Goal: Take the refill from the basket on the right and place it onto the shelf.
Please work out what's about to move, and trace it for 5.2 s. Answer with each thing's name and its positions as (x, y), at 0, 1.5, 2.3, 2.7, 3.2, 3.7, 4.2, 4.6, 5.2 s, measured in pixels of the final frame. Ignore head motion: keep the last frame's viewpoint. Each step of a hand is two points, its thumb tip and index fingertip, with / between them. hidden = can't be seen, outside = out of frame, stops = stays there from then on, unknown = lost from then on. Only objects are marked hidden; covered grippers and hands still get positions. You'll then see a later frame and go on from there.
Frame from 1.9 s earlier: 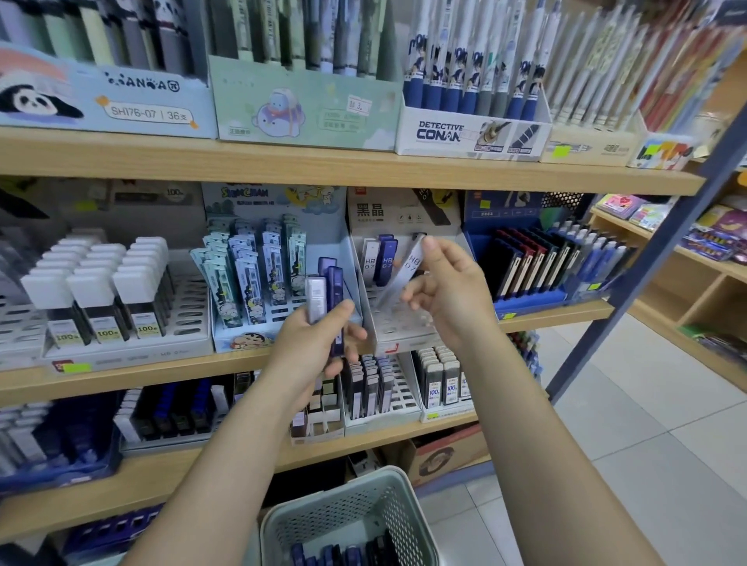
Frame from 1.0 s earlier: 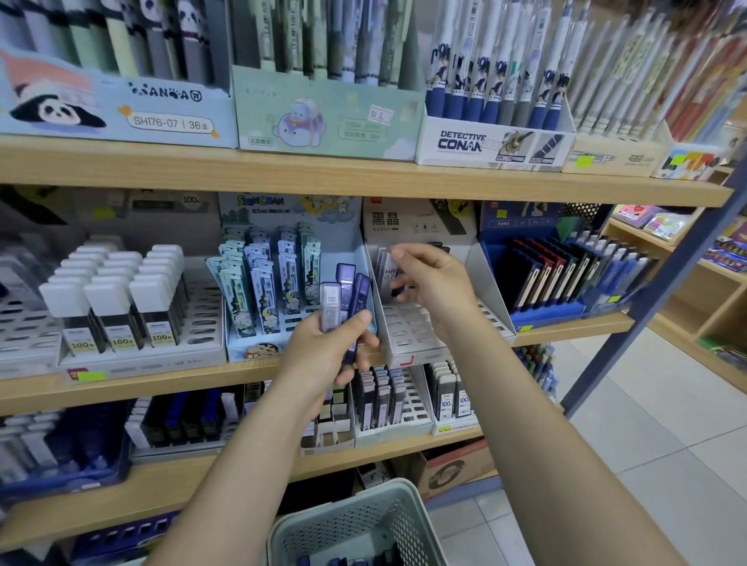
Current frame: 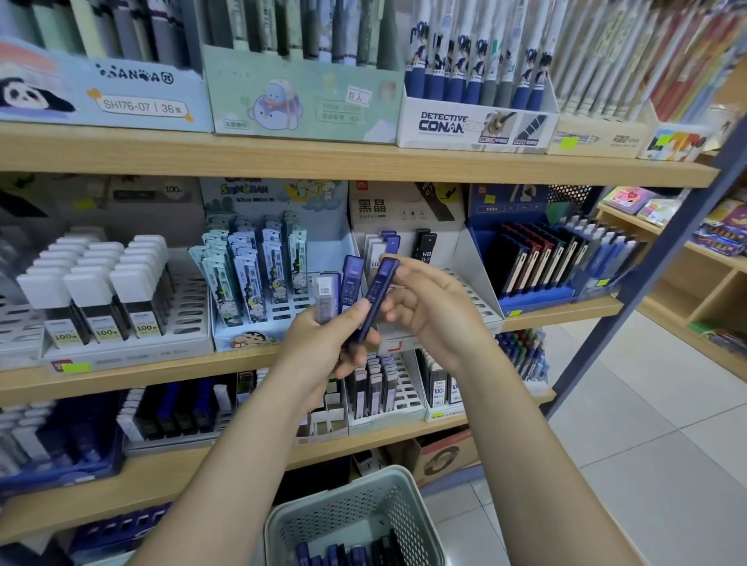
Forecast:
blue lead refill case: (376, 298) (404, 261) (400, 261) (400, 261) (400, 261) (400, 261) (400, 261) (400, 261) hidden
blue lead refill case: (350, 286) (353, 292) (369, 284) (392, 292) (420, 271) (413, 272) (403, 270) (407, 264) (407, 264)
translucent white lead refill case: (326, 299) (318, 302) (321, 299) (335, 299) (343, 296) (353, 303) (363, 296) (372, 298) (384, 291)
blue lead refill case: (335, 292) (329, 297) (335, 293) (348, 296) (346, 299) (344, 303) (350, 301) stops
left hand: (366, 302)/(371, 315) (356, 309)/(354, 313) (364, 297)/(363, 301) (376, 311)/(369, 300) (359, 300)/(366, 307) (371, 306)/(375, 311) (369, 305)/(378, 309) (379, 307)/(377, 307) (365, 293)/(372, 318)
right hand: (394, 275)/(378, 267) (407, 243)/(415, 237) (400, 239)/(392, 253) (397, 269)/(392, 273) (428, 249)/(429, 257) (411, 249)/(416, 261) (388, 258)/(404, 270) (367, 266)/(377, 290) (402, 258)/(392, 267)

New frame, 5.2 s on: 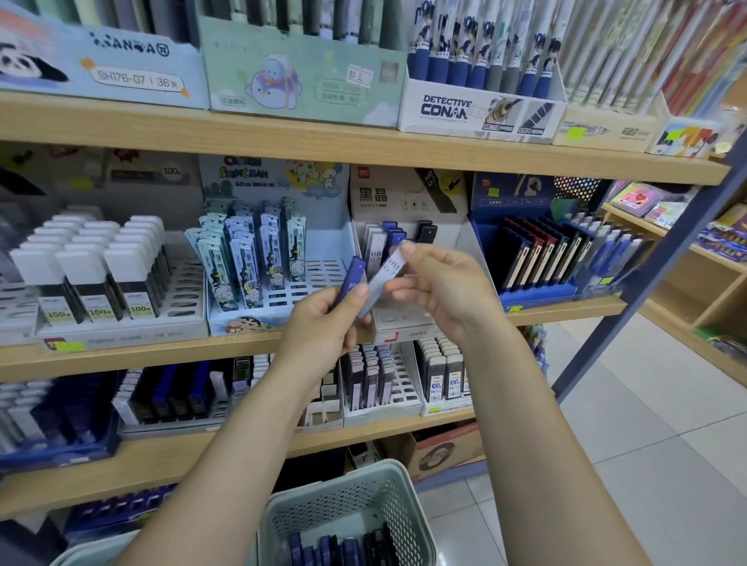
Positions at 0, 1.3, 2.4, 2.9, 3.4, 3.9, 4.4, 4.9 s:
translucent white lead refill case: (383, 281) (378, 260) (375, 259) (375, 259) (375, 259) (375, 259) hidden hidden
blue lead refill case: (349, 287) (345, 289) (411, 267) (402, 267) (396, 263) (396, 263) hidden hidden
left hand: (362, 282)/(369, 308) (341, 289)/(353, 286) (394, 317)/(369, 262) (395, 317)/(372, 260) (388, 315)/(368, 275) (300, 520)/(284, 487) outside/(252, 528) outside/(253, 528)
right hand: (402, 247)/(392, 256) (392, 234)/(385, 226) (428, 247)/(417, 248) (408, 234)/(405, 246) (435, 234)/(433, 267) (343, 480)/(356, 481) outside/(338, 544) outside/(317, 558)

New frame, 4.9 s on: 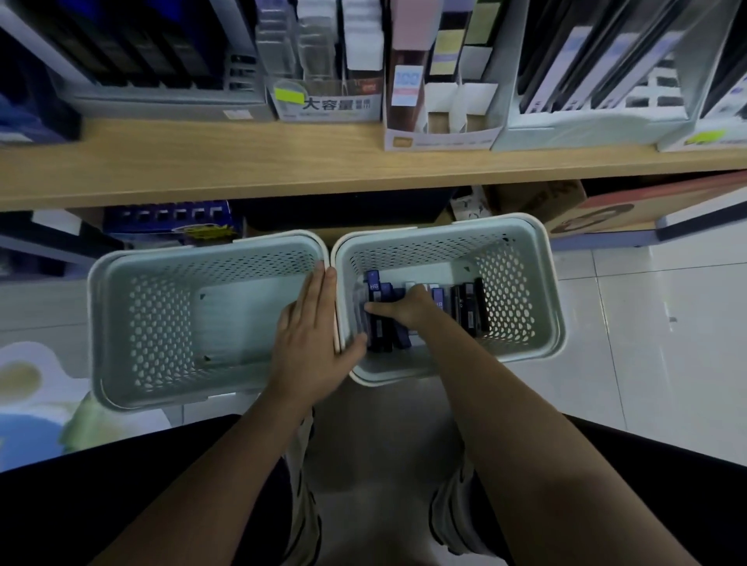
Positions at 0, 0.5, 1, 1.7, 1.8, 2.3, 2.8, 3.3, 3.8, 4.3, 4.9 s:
blue lead refill case: hidden hidden hidden hidden hidden hidden hidden (385, 318) (391, 318) (423, 315) hidden
black lead refill case: hidden hidden hidden hidden hidden hidden hidden (374, 281) (377, 280) (413, 262) hidden
translucent white lead refill case: hidden hidden hidden hidden hidden hidden hidden hidden (378, 314) (408, 307) hidden
left hand: (363, 332)/(328, 268) (361, 332)/(329, 268) (361, 332)/(330, 268) (370, 341)/(328, 266) (369, 340)/(327, 267) (368, 337)/(328, 266) (369, 336)/(328, 266) (368, 337)/(329, 266) (368, 336)/(329, 265) (411, 342)/(364, 265) outside
right hand: (366, 307)/(398, 298) (363, 325)/(385, 320) (359, 313)/(385, 310) (352, 322)/(361, 313) (354, 320)/(363, 311) (351, 314)/(381, 302) (352, 320)/(352, 305) (352, 315)/(354, 308) (345, 312)/(355, 305) (374, 307)/(365, 292) unknown

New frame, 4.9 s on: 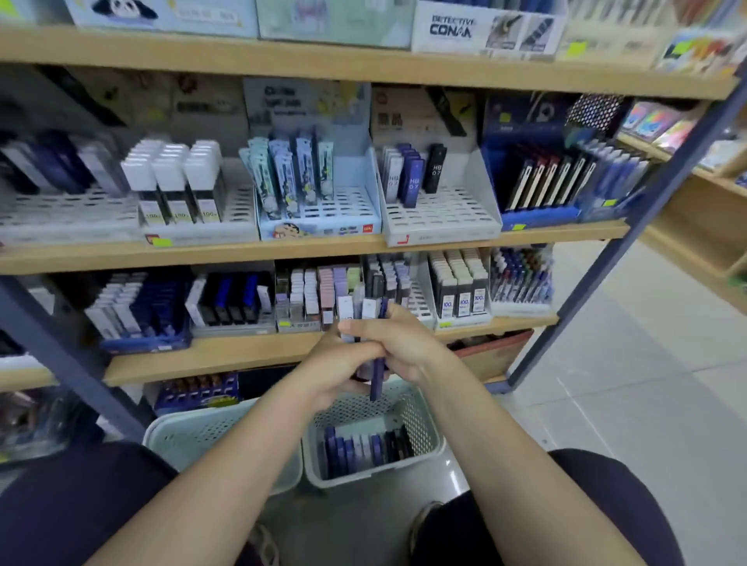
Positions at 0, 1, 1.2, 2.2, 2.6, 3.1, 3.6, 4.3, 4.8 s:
blue lead refill case: (378, 362) (389, 280) (382, 284) (425, 215) (427, 179) (417, 179) (422, 167) stops
black lead refill case: hidden (391, 222) (374, 212) (367, 208) (388, 207) (382, 202) (399, 204) (419, 209) (422, 195)
black lead refill case: hidden (384, 215) (367, 204) (356, 187) (380, 188) (372, 184) (391, 185) (403, 201) (388, 201)
translucent white lead refill case: (369, 315) (378, 244) (365, 242) (354, 227) (373, 222) (368, 218) (384, 221) (390, 222) (376, 217)
bunch of white and blue refill cases: (349, 317) (364, 246) (351, 243) (340, 222) (360, 218) (354, 215) (371, 215) (380, 215) (367, 211)
left hand: (384, 352)/(385, 339) (387, 284)/(396, 281) (388, 266)/(389, 270) (378, 246)/(380, 256) (394, 239)/(390, 251) (390, 237)/(389, 242) (406, 241)/(404, 247) (421, 244)/(418, 246) (408, 228)/(403, 234)
right hand: (340, 328)/(340, 319) (351, 240)/(359, 244) (363, 230)/(363, 233) (423, 211)/(413, 227) (435, 164)/(417, 179) (420, 166)/(418, 165) (397, 187)/(406, 186) (419, 190)/(412, 171) (429, 174)/(421, 177)

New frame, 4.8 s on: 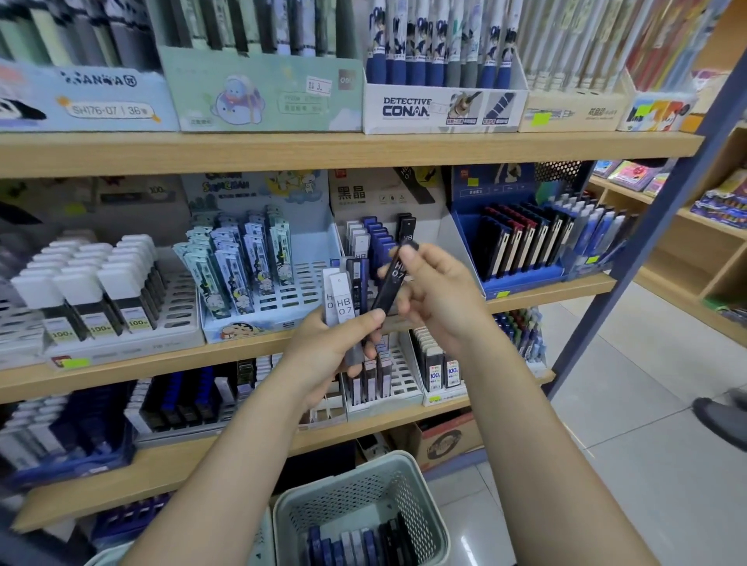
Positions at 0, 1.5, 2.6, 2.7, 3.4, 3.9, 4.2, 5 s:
black lead refill case: (393, 278) (407, 245) (413, 242) (413, 242) (413, 242) (413, 242) (413, 242) hidden
black lead refill case: (355, 284) (357, 277) (390, 303) (395, 304) (407, 293) (445, 258) (427, 245) (414, 240)
blue lead refill case: (364, 284) (366, 285) (401, 303) (404, 311) (369, 284) (382, 287) stops
translucent white lead refill case: (343, 303) (348, 299) (369, 313) (369, 313) (352, 299) (359, 298) (357, 296) (352, 297)
bunch of white and blue refill cases: (331, 298) (335, 294) (358, 308) (359, 308) (338, 295) (348, 293) (346, 291) (339, 291)
left hand: (381, 314)/(376, 320) (378, 311)/(373, 322) (400, 338)/(395, 335) (404, 336)/(398, 336) (385, 310)/(377, 308) (392, 311)/(387, 315) (389, 307)/(386, 316) (388, 310)/(388, 307)
right hand: (400, 253)/(390, 257) (410, 222)/(411, 230) (380, 290)/(386, 293) (385, 283)/(387, 287) (400, 262)/(412, 268) (462, 230)/(444, 234) (442, 221)/(425, 236) (422, 232)/(422, 251)

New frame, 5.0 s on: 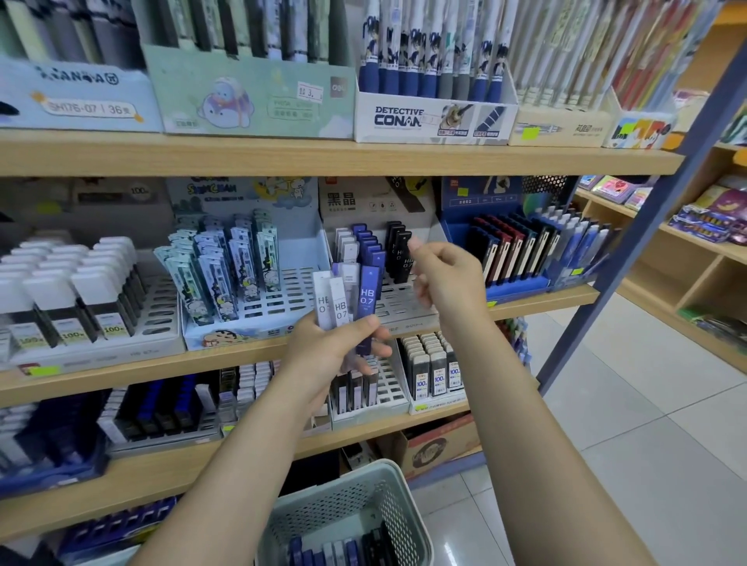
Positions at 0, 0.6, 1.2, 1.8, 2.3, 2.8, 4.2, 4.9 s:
blue lead refill case: (368, 300) (412, 266) (388, 280) (374, 288) stops
translucent white lead refill case: (340, 306) (333, 305) (337, 305) (342, 311) (359, 298) (359, 270) (353, 267) (350, 267)
translucent white lead refill case: hidden hidden hidden (328, 297) (326, 302) (303, 305) (311, 301) (331, 296)
bunch of white and blue refill cases: (327, 299) (318, 306) (319, 306) (308, 304) (297, 304) (276, 307) (284, 305) (297, 299)
left hand: (376, 320)/(376, 316) (365, 312)/(355, 334) (358, 313)/(354, 330) (352, 316)/(347, 325) (338, 305)/(346, 324) (315, 309)/(322, 331) (323, 305)/(329, 329) (337, 310)/(347, 314)
right hand: (411, 241)/(411, 261) (432, 242)/(419, 248) (404, 250)/(393, 254) (391, 253)/(404, 260) (373, 263)/(369, 269) (379, 253)/(372, 249) (356, 245)/(348, 241) (369, 243)/(368, 234)

